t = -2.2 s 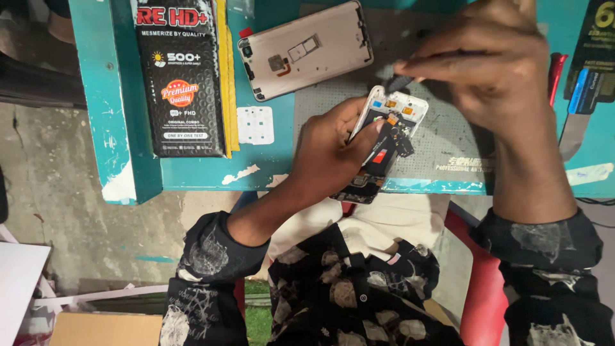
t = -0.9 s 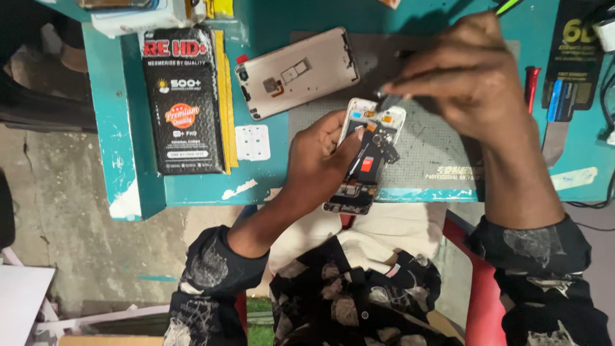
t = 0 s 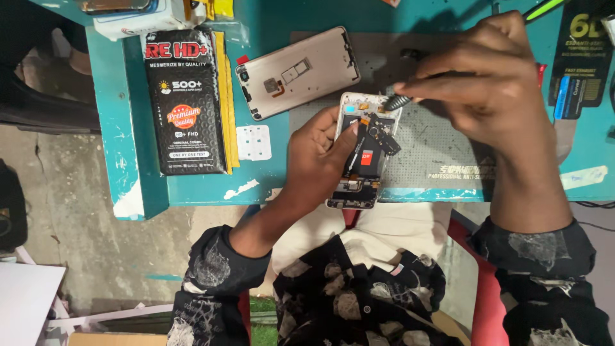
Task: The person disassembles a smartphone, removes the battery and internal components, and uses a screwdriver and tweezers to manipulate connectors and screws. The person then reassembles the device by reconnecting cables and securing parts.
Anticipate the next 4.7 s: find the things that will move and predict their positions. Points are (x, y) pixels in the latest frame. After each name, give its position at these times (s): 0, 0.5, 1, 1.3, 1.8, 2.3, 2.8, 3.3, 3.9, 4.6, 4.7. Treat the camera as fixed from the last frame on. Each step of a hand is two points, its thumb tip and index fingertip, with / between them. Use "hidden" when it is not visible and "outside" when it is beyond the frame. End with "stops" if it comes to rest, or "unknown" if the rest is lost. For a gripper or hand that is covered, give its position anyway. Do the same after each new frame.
green and black toothbrush: (471, 60) (487, 58) (491, 52) (501, 53) (492, 62) (494, 63) (491, 65) (479, 71) (439, 81) (426, 82) (430, 73)
left hand: (357, 128)/(364, 109) (354, 130)/(362, 114) (357, 130)/(365, 112) (356, 131)/(364, 113) (355, 129)/(364, 112) (354, 129)/(360, 111) (356, 131)/(363, 113) (359, 134)/(365, 115) (364, 136)/(368, 119) stops
right hand: (440, 83)/(411, 90) (438, 89)/(409, 94) (440, 83)/(412, 90) (453, 91)/(424, 86) (441, 101)/(423, 92) (441, 96)/(419, 96) (451, 96)/(417, 97) (448, 97)/(410, 99) (422, 90)/(402, 92) (412, 93)/(391, 97) (416, 85)/(390, 89)

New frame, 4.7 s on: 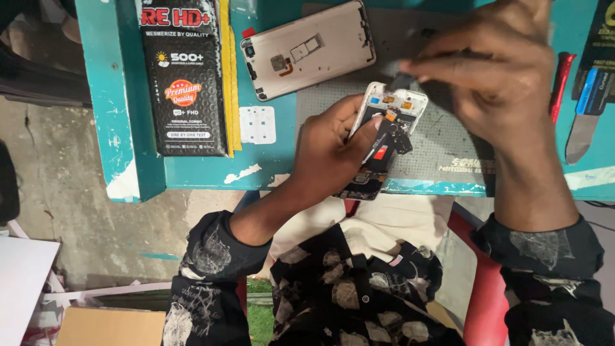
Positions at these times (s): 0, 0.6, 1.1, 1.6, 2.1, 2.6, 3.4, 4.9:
opened smartphone: (383, 141) (383, 146) (383, 145) (379, 143) (381, 142) (379, 143) (403, 149) (402, 156)
green and black toothbrush: (456, 54) (502, 24) (501, 25) (495, 27) (475, 37) (494, 45) (493, 78) (588, 114)
left hand: (380, 122)/(384, 105) (381, 126)/(385, 107) (381, 124)/(386, 106) (377, 122)/(382, 103) (376, 122)/(382, 102) (374, 120)/(381, 99) (387, 144)/(394, 119) (394, 166)/(399, 137)
right hand: (439, 67)/(411, 70) (433, 55)/(408, 67) (433, 53)/(401, 67) (429, 52)/(402, 65) (436, 63)/(407, 65) (453, 67)/(423, 64) (447, 98)/(436, 91) (519, 134)/(525, 107)

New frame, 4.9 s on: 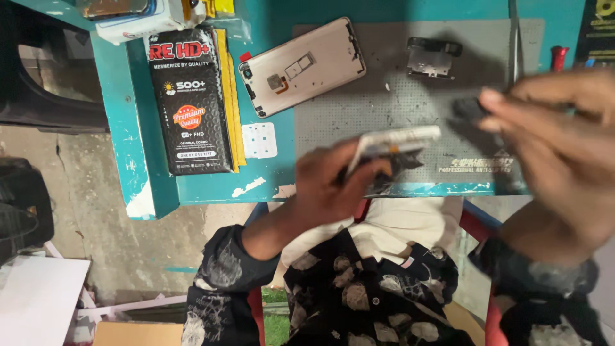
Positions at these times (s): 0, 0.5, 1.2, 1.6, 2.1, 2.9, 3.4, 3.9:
opened smartphone: (389, 159) (424, 177) (407, 183) (383, 159) (359, 130) (379, 127) stops
green and black toothbrush: (548, 108) (506, 223) (482, 233) (500, 114) (442, 27) stops
left hand: (382, 169)/(385, 141) (394, 179)/(407, 162) (383, 182)/(395, 168) (364, 148)/(365, 121) (341, 110)/(346, 91) (369, 123)/(371, 91) (376, 129)/(377, 100) (367, 124)/(374, 100)
right hand: (502, 130)/(501, 104) (473, 192)/(485, 181) (445, 189)/(441, 185) (476, 98)/(484, 70) (434, 67)/(426, 61) (424, 86)/(422, 93) (410, 89)/(430, 99) (399, 85)/(420, 68)

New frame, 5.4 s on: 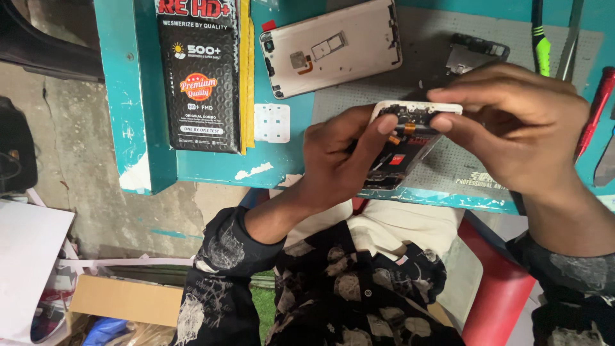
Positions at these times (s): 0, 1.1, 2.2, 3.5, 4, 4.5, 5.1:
opened smartphone: (404, 144) (392, 126) (394, 119) (401, 125) (412, 135) (397, 134) (401, 137)
metal tweezers: (569, 48) (569, 48) (569, 48) (569, 48) (569, 48) (569, 48) (589, 73)
left hand: (386, 124)/(395, 117) (355, 91)/(387, 102) (370, 101)/(388, 98) (384, 120)/(392, 99) (393, 127)/(404, 101) (375, 110)/(394, 99) (382, 100)/(399, 103)
right hand: (436, 118)/(442, 94) (442, 96)/(444, 78) (403, 126)/(422, 48) (408, 126)/(428, 63) (418, 112)/(434, 72) (567, 41)/(578, 41) (542, 56)/(553, 47)

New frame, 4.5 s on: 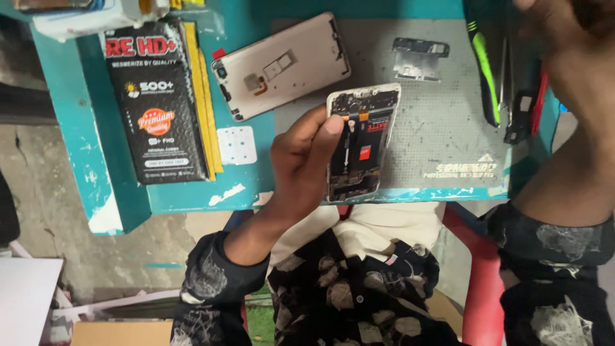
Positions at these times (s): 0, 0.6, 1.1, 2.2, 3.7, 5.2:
opened smartphone: (361, 142) (366, 145) (360, 152) (367, 157) (367, 158) (376, 145)
metal tweezers: (505, 77) (535, 64) (394, 93) (413, 102) (429, 120) (473, 57)
left hand: (335, 122)/(355, 108) (342, 112)/(361, 111) (342, 120)/(363, 130) (346, 133)/(369, 126) (349, 133)/(369, 124) (364, 137)/(362, 107)
right hand: (517, 30)/(527, 28) (498, 45)/(508, 35) (446, 89)/(460, 62) (460, 100)/(460, 87) (458, 111)/(461, 104) (476, 63)/(482, 55)

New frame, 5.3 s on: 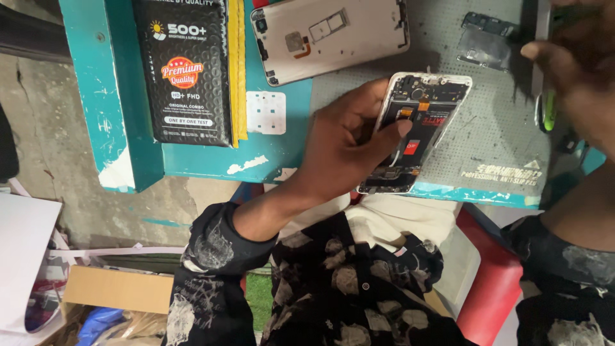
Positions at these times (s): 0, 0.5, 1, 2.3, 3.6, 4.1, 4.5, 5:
opened smartphone: (417, 133) (418, 134) (420, 137) (426, 145) (421, 166) (420, 165) (422, 162) (421, 156)
metal tweezers: (541, 46) (497, 46) stops
left hand: (406, 127)/(410, 88) (404, 136)/(410, 91) (408, 144)/(413, 73) (415, 176)/(424, 119) (418, 183)/(425, 139) (417, 184)/(424, 140) (417, 181)/(424, 136) (413, 178)/(428, 128)
right hand: (535, 52)/(549, 41) (504, 61)/(530, 19) (423, 113)/(423, 62) (435, 138)/(442, 114) (440, 154)/(443, 147) (436, 155)/(440, 143) (439, 158)/(441, 143) (439, 152)/(440, 134)

